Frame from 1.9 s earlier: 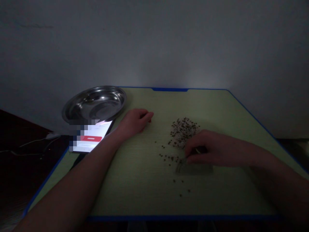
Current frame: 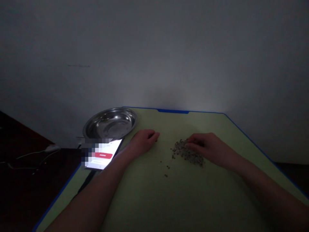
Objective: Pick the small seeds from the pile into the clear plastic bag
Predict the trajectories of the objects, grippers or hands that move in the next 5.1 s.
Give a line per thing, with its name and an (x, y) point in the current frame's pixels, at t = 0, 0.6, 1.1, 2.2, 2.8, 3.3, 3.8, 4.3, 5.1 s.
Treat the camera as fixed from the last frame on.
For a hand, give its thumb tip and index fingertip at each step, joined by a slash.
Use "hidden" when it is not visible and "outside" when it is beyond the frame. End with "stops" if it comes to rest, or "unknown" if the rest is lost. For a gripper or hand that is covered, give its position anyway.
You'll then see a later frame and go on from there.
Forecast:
clear plastic protractor: (190, 155) (177, 162) (173, 168) (194, 180) (190, 185) (189, 223) (198, 194) (203, 175) (186, 179)
right hand: (186, 144)/(188, 150) (174, 152)/(176, 156) (167, 160)/(170, 162) (187, 172)/(192, 176) (183, 177)/(186, 181) (180, 216)/(184, 218) (190, 184)/(195, 189) (196, 167)/(201, 172) (179, 170)/(182, 176)

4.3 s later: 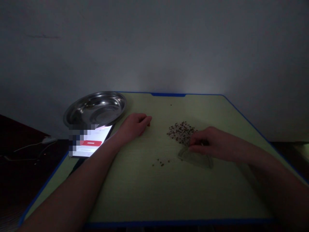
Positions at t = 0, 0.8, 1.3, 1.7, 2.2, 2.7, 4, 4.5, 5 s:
clear plastic protractor: (196, 157) (178, 161) (201, 177) (188, 157) (189, 159) (189, 164) (175, 158) (177, 161) (176, 168)
small cluster of loose dark seeds: (160, 162) (160, 162) (160, 162) (160, 162) (160, 162) (160, 162) (160, 162) (160, 162) (159, 174)
right hand: (189, 150)/(195, 154) (171, 154)/(174, 159) (188, 170)/(192, 173) (181, 149)/(186, 155) (180, 152)/(184, 158) (179, 157)/(184, 161) (171, 150)/(172, 156) (170, 153)/(172, 159) (168, 160)/(170, 164)

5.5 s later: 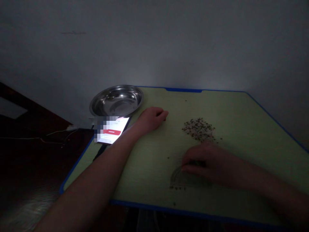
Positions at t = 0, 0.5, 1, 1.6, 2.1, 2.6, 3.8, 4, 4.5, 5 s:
clear plastic protractor: (190, 177) (189, 193) (196, 186) (191, 157) (186, 162) (176, 168) (179, 158) (195, 142) (185, 143) (185, 132)
small cluster of loose dark seeds: (177, 188) (177, 205) hidden hidden hidden hidden hidden hidden hidden hidden
left hand: (167, 113)/(163, 122) (167, 113)/(163, 122) (168, 113)/(164, 122) (168, 113)/(163, 123) (168, 114)/(164, 123) (168, 114)/(164, 123) (166, 112)/(161, 120) (165, 112)/(162, 119) (164, 112)/(162, 116) (164, 111)/(162, 114)
right hand: (181, 166)/(184, 171) (178, 182)/(181, 186) (185, 176)/(190, 182) (186, 148)/(188, 155) (181, 153)/(182, 157) (168, 159)/(171, 163) (176, 148)/(179, 153) (193, 130)/(197, 137) (184, 135)/(186, 140) (184, 122)/(186, 128)

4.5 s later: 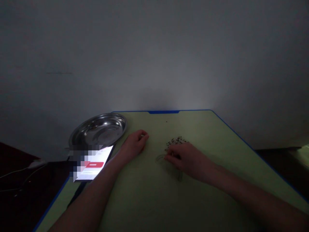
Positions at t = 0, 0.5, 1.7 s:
clear plastic protractor: (169, 165) (169, 153) (182, 152)
right hand: (168, 157)/(171, 161) (166, 144)/(170, 149) (185, 146)/(186, 151)

